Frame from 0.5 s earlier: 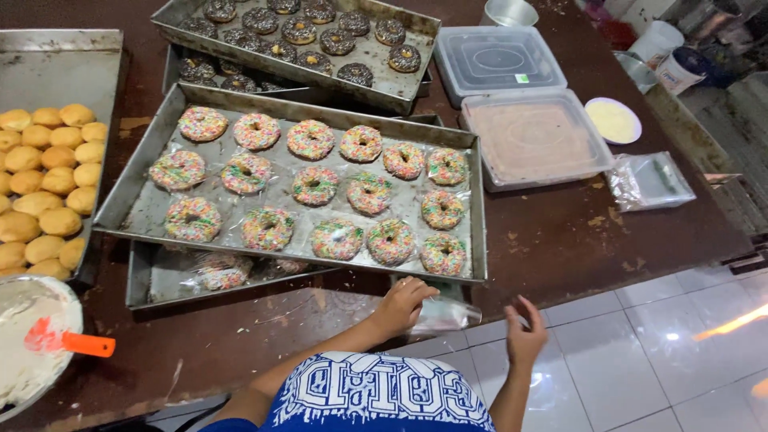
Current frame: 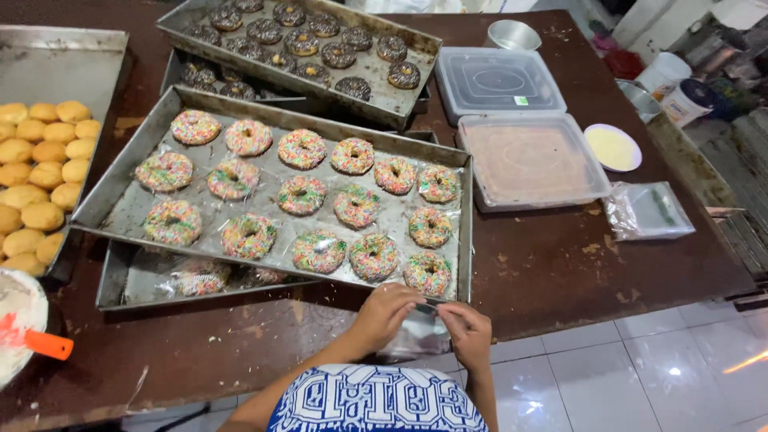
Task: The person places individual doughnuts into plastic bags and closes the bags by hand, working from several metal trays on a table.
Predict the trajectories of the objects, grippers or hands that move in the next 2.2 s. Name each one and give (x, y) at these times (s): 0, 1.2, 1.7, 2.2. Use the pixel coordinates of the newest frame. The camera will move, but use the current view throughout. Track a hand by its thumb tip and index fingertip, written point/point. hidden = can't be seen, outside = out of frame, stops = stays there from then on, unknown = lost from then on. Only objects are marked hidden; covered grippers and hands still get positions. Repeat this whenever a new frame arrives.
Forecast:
clear plastic bag: (416, 334) (351, 341) (277, 321) (231, 308)
left hand: (412, 308)/(420, 301) (340, 346)/(350, 335) (235, 316)/(246, 297) (185, 306)/(191, 272)
right hand: (442, 314)/(441, 308) (400, 240)/(393, 232) (404, 151)/(417, 158) (403, 152)/(411, 160)

